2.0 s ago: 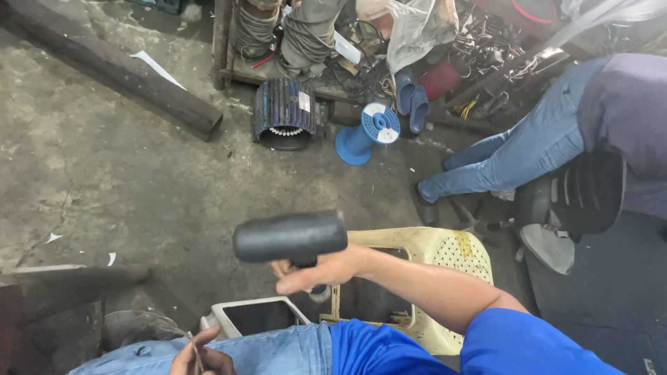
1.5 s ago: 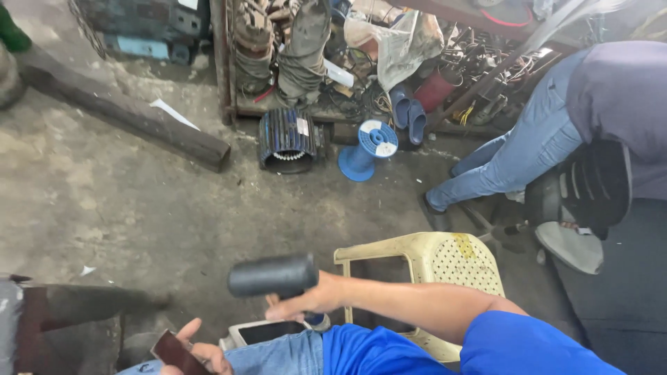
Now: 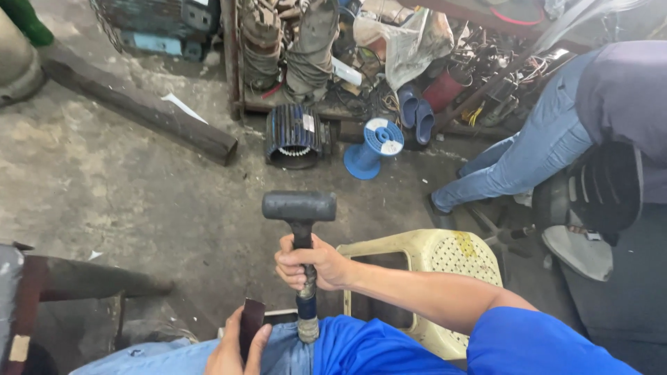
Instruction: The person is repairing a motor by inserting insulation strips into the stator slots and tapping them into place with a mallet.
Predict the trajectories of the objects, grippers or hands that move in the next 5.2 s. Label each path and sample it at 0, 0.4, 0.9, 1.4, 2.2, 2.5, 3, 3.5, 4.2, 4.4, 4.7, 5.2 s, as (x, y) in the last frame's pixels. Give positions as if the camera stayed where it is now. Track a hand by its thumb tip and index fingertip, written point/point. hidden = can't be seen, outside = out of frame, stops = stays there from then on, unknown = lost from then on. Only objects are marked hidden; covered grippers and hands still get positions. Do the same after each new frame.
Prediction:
black rubber mallet with taped handle: (302, 242) (289, 242) (295, 246) (314, 259) (366, 290) (346, 312) (309, 293) (242, 306) outside outside outside hidden
flat dark brown plate: (251, 328) (248, 326) (247, 327) (260, 334) (311, 359) (272, 366) outside outside outside outside hidden hidden
left hand: (267, 327)/(248, 306) (262, 326)/(243, 308) (260, 327)/(245, 306) (275, 336)/(256, 308) outside/(309, 322) outside/(281, 324) outside/(164, 351) outside outside outside unknown
right hand: (280, 262)/(299, 261) (268, 263)/(287, 260) (274, 268)/(292, 266) (290, 281)/(307, 280) (338, 308)/(352, 307) (318, 335)/(330, 338) (283, 320)/(294, 310) (227, 334)/(218, 332) outside outside outside unknown

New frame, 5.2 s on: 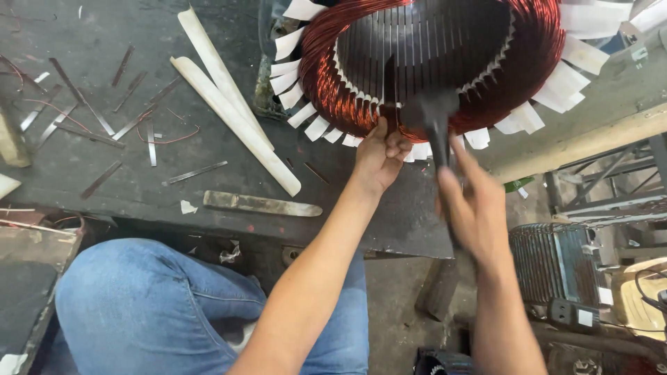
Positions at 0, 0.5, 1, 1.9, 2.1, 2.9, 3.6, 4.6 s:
black rubber mallet with taped handle: (441, 151) (429, 98) (424, 104) (417, 107) (425, 106) (421, 113) (439, 110) (442, 226)
flat dark brown plate: (390, 99) (389, 104) (387, 101) (380, 106) (383, 105) (384, 106) (384, 100) (359, 199)
left hand: (381, 119)/(388, 129) (379, 119)/(387, 127) (380, 118)/(385, 122) (371, 114)/(380, 119) (381, 120)/(375, 111) (377, 116)/(377, 111) (370, 112)/(380, 116) (334, 189)/(321, 177)
right hand: (437, 175)/(447, 139) (425, 108)/(427, 79) (414, 116)/(417, 89) (411, 116)/(410, 90) (415, 119)/(418, 91) (417, 118)/(417, 88) (432, 120)/(434, 91) (435, 203)/(437, 190)

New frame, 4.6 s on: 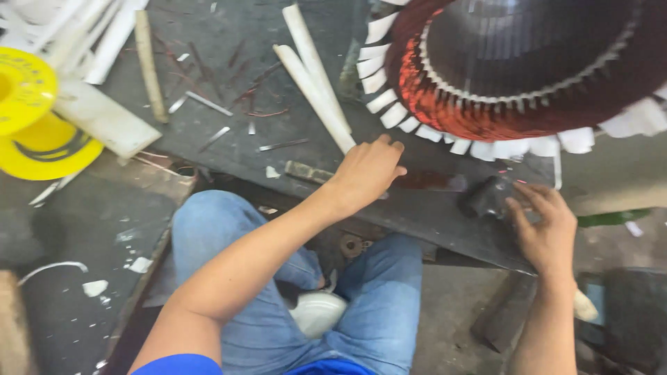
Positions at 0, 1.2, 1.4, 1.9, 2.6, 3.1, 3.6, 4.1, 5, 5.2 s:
black rubber mallet with taped handle: (516, 224) (511, 212) (513, 214) (524, 237) stops
thin dark insulation strip: (237, 75) (244, 63) (282, 42) (392, 94) (468, 107) (468, 105) (468, 104) hidden hidden hidden
left hand: (403, 170)/(392, 157) (234, 77)/(234, 82) (280, 61)/(276, 64) (379, 118)/(376, 120) (405, 153)/(400, 155) (401, 151)/(395, 151) (401, 154)/(395, 154) (399, 156)/(393, 156) stops
right hand: (511, 201)/(515, 187) (521, 185)/(519, 181) (520, 185)/(519, 181) (507, 173)/(506, 167) (475, 110)/(478, 103) (470, 112)/(471, 106) (470, 110)/(469, 105) (470, 113)/(467, 107) (468, 108)/(471, 110) (466, 113)/(474, 113)

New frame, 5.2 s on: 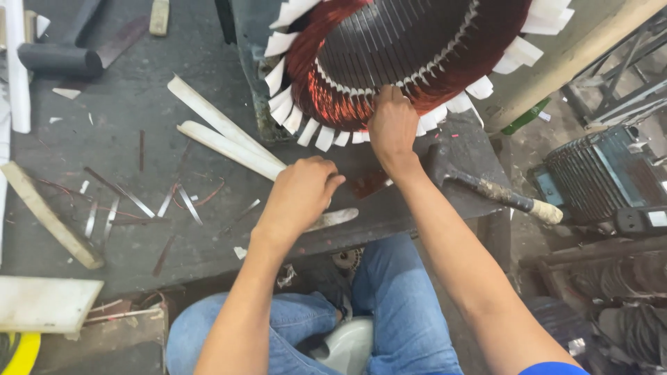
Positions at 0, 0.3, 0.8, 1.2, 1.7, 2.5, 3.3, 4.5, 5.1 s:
black rubber mallet with taped handle: (475, 184) (475, 184) (475, 184) (475, 184) (478, 186) (499, 247) (491, 307) (478, 232) (488, 261)
flat dark brown plate: (371, 183) (371, 183) (371, 183) (371, 183) (381, 184) (420, 189) (392, 174) (388, 161) (385, 160)
left hand: (338, 181)/(335, 182) (339, 180)/(336, 179) (340, 177)/(337, 176) (336, 176)/(333, 179) (362, 198)/(356, 196) (416, 204)/(402, 172) (400, 168)/(409, 162) (384, 124)/(387, 129) (381, 121)/(387, 125)
right hand: (377, 107)/(383, 105) (376, 105)/(384, 105) (375, 105)/(379, 103) (379, 110)/(381, 111) (464, 171)/(469, 162) (500, 263)/(487, 230) (484, 326)/(466, 295) (460, 258)/(444, 239) (474, 290)/(452, 268)

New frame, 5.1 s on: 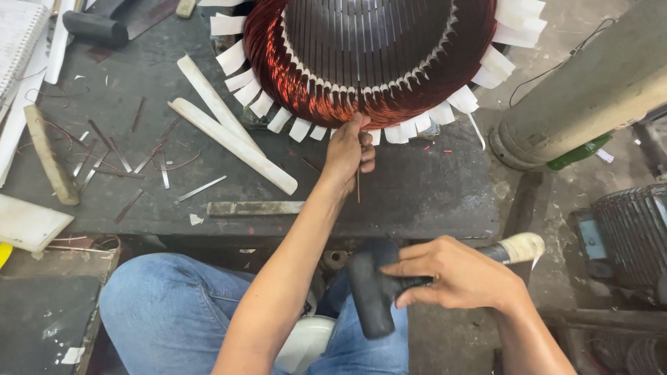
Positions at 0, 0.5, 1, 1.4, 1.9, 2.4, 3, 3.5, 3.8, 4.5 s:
black rubber mallet with taped handle: (422, 276) (421, 261) (424, 269) (425, 275) (423, 227) (422, 268) (419, 209) (423, 218) (426, 212) (418, 219)
flat dark brown plate: (359, 156) (357, 154) (359, 149) (359, 149) (359, 140) (356, 140) (354, 127) (357, 131) stops
left hand: (357, 114)/(370, 122) (356, 113)/(371, 119) (357, 110)/(373, 117) (357, 107)/(373, 116) (355, 101)/(370, 113) (354, 98)/(369, 114) (353, 93)/(367, 113) (358, 88)/(370, 117) (367, 87)/(377, 121) (362, 77)/(371, 115)
right hand: (393, 300)/(381, 273) (392, 273)/(382, 246) (389, 290)/(385, 265) (392, 292)/(383, 269) (390, 256)/(384, 233) (389, 294)/(381, 268) (386, 228)/(381, 206) (391, 227)/(383, 204) (395, 232)/(388, 209) (392, 226)/(384, 197)

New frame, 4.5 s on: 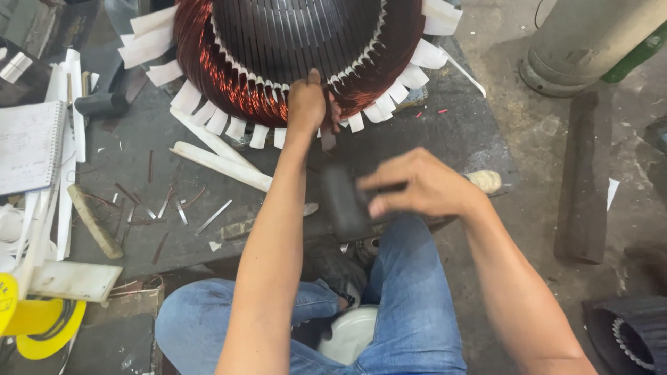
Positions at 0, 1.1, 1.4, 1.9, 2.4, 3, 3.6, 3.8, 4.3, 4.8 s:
black rubber mallet with taped handle: (396, 194) (401, 195) (394, 174) (462, 167) stops
flat dark brown plate: (327, 117) (326, 115) (326, 110) (284, 150) (252, 179) (236, 199) hidden hidden hidden hidden
left hand: (314, 67)/(337, 101) (311, 63)/(333, 95) (311, 62)/(333, 93) (291, 96)/(306, 128) (259, 191)/(246, 170) (233, 201)/(225, 177) (232, 197)/(227, 180) (233, 196)/(228, 179) (234, 193)/(230, 179) (216, 148)/(207, 173)
right hand: (369, 208)/(357, 181) (377, 219)/(363, 187) (367, 197)/(358, 167) (414, 171)/(415, 157) (447, 109)/(457, 91) (446, 112)/(458, 95) (444, 111)/(455, 94) (444, 111)/(455, 93) (445, 107)/(457, 93) (456, 178)/(480, 162)

